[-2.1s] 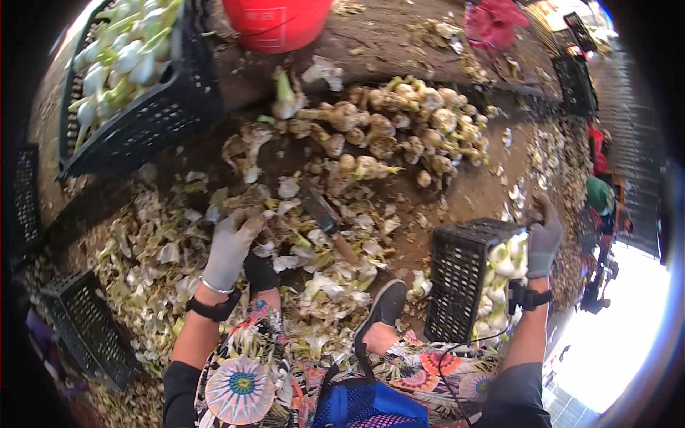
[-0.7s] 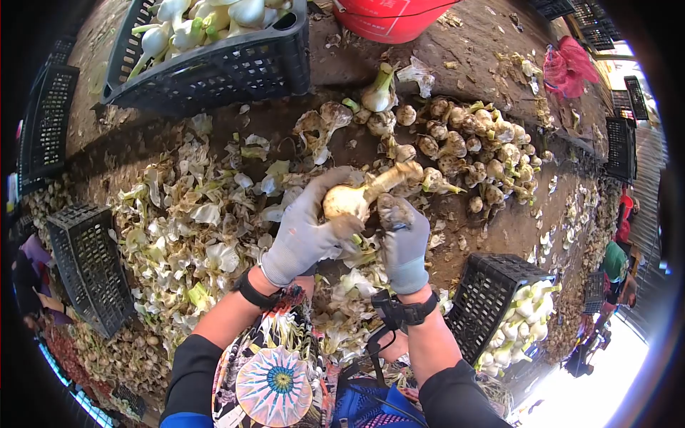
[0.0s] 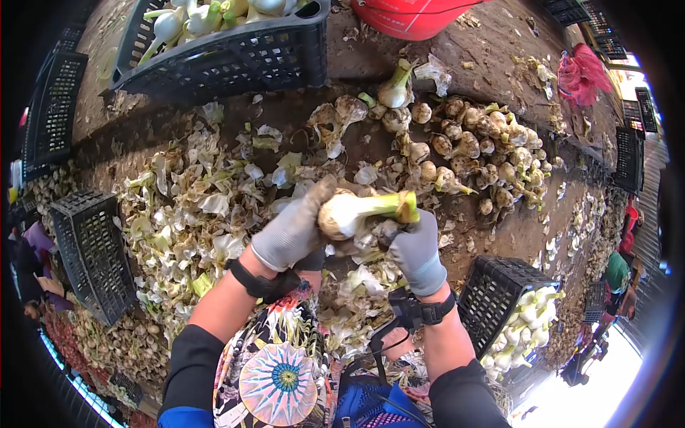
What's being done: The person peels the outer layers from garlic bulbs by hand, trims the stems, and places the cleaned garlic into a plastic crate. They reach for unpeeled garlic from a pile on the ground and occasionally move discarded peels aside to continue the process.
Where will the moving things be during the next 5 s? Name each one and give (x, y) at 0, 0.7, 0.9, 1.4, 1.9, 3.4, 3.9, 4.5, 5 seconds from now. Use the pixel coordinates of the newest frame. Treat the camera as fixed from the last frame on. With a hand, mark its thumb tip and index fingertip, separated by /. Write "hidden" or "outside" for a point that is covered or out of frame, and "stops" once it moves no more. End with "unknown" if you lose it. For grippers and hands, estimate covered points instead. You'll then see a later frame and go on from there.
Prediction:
garlic bulb with green stem: (342, 215) (385, 231) (399, 226) (416, 242) (472, 316) (540, 344) hidden hidden hidden
left hand: (333, 185)/(360, 198) (338, 203)/(345, 199) (334, 225)/(341, 217) (373, 242)/(368, 240) (461, 325)/(440, 307) (460, 372)/(446, 349) (436, 309)/(449, 277) (527, 338)/(522, 323) (460, 236)/(457, 226)
right hand: (376, 221)/(372, 205) (415, 227)/(402, 217) (422, 218)/(414, 213) (444, 237)/(425, 225) (505, 320)/(495, 298) (529, 347)/(531, 344) (493, 391)/(499, 384) (508, 357)/(508, 352) (537, 195)/(538, 189)

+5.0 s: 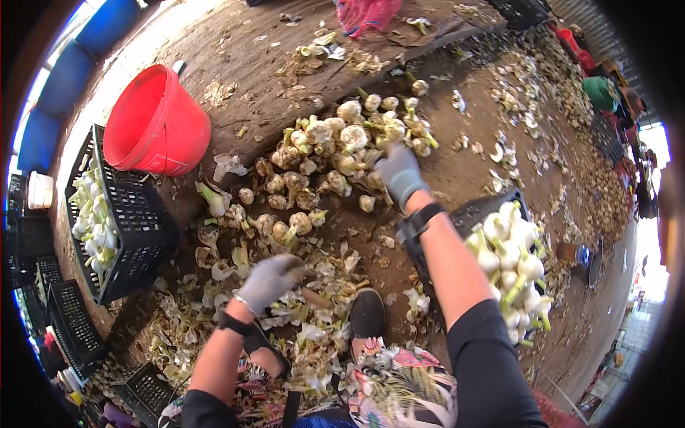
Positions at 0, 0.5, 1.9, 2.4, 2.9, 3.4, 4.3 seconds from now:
pile of unpeeled garlic: (326, 155) (348, 166) (322, 175) (323, 191) (303, 220) (296, 234) (296, 234)
left hand: (299, 272)/(300, 263) (267, 118)/(254, 101) (303, 129)/(293, 119) (273, 181)/(276, 181) (247, 214)/(248, 213) (260, 281)/(263, 280) unknown
right hand: (377, 157)/(381, 147) (419, 120)/(420, 119) (326, 142)/(316, 132) (376, 139)/(381, 136) (362, 205)/(366, 199) (356, 262)/(354, 251) unknown

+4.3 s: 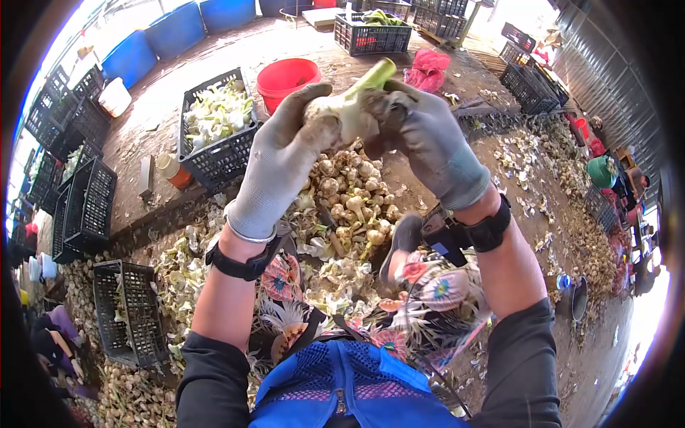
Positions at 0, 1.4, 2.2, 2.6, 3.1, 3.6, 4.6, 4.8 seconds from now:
garlic bulb with green stem: (340, 116) (414, 210) (384, 243) (388, 244) (383, 238) (372, 240) (340, 263) (339, 261)
left hand: (331, 110)/(336, 93) (351, 145)/(354, 150) (362, 245)/(364, 247) (370, 245)/(375, 239) (371, 247)/(374, 237) (362, 249)/(361, 242) (329, 262)/(332, 260) (327, 267)/(329, 247)
right hand: (379, 110)/(362, 103) (432, 214)/(421, 201) (401, 247)/(401, 231) (404, 235)/(395, 232) (399, 230)/(389, 225) (386, 230)/(385, 229) (340, 264)/(345, 250) (327, 247)/(323, 247)

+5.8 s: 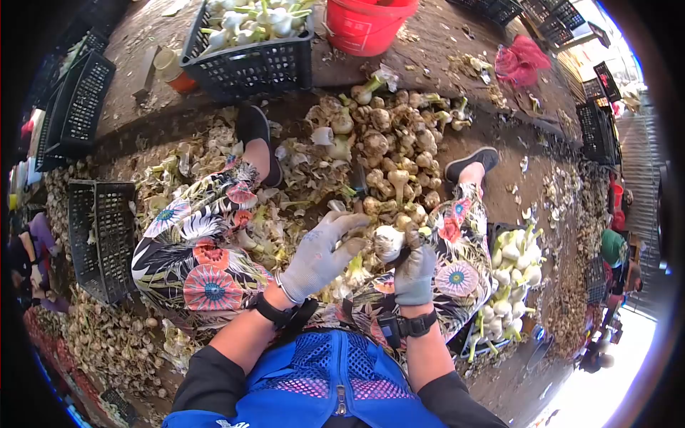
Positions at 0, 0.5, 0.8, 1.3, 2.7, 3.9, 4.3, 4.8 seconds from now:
garlic bulb with green stem: (389, 243) (393, 243) (404, 244) (388, 250) (482, 342) hidden hidden hidden
left hand: (360, 246)/(364, 222) (363, 249)/(354, 244) (364, 243)/(371, 244) (371, 248)/(375, 257) (353, 239)/(355, 224) (343, 255)/(354, 222) (358, 251)/(340, 212) (326, 222)/(349, 223)
right hand: (409, 230)/(402, 232) (420, 231)/(409, 230) (422, 235)/(406, 227) (413, 243)/(396, 234) (472, 349)/(480, 344) (383, 249)/(376, 236) (367, 239)/(363, 229) (362, 253)/(359, 236)

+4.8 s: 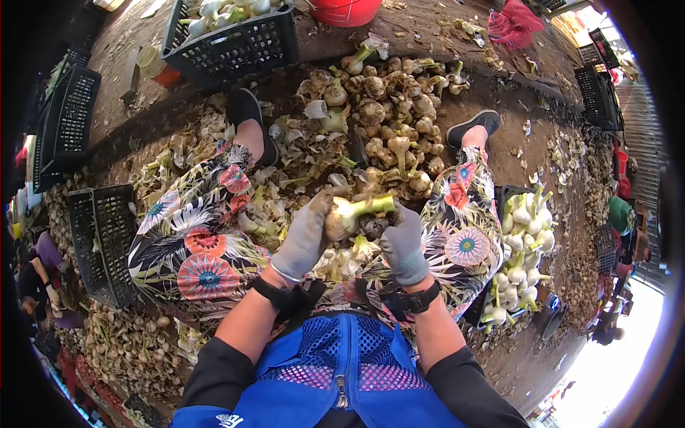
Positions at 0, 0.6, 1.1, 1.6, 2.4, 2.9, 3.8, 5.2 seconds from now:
garlic bulb with green stem: (341, 218) (352, 233) (380, 216) (380, 231) (373, 222) (388, 215) (355, 224) (379, 233)
left hand: (324, 193)/(349, 192) (350, 213)/(358, 207) (373, 234)/(364, 206) (363, 234)/(361, 228) (350, 227)/(361, 209) (373, 232)/(361, 203) (353, 217)/(356, 201) (372, 263)/(355, 249)
right hand: (366, 224)/(361, 206) (377, 224)/(376, 203) (411, 206)/(406, 202) (403, 206)/(397, 203) (395, 220)/(394, 207) (422, 200)/(415, 201) (379, 228)/(376, 211) (398, 227)/(391, 224)

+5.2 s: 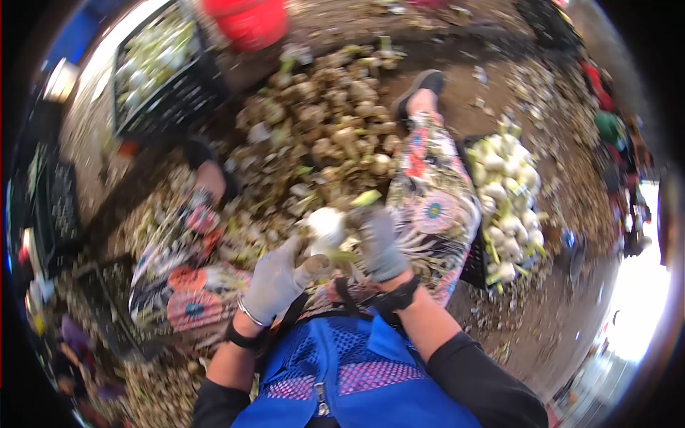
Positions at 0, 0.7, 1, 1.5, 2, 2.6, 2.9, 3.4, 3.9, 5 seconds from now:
garlic bulb with green stem: (326, 227) (548, 246) (537, 239) hidden hidden hidden hidden hidden hidden hidden
garlic bulb with green stem: hidden hidden hidden (352, 172) (301, 210) (300, 219) (297, 237) (317, 240) (349, 215) hidden
left hand: (320, 257)/(308, 248) (288, 223)/(291, 216) (288, 223)/(290, 211) (291, 205)/(289, 199) (311, 220)/(293, 192) (282, 214)/(293, 197) (279, 212)/(312, 222) (297, 215)/(314, 215) (329, 246)/(310, 224) (304, 209)/(302, 197)
right hand: (348, 216)/(343, 215) (546, 255)/(556, 245) (517, 242)/(517, 230) (347, 169)/(350, 172) (328, 210)/(325, 199) (331, 217)/(323, 207) (327, 230)/(313, 215) (335, 232)/(329, 217) (370, 202)/(366, 199) (382, 135)/(384, 120)

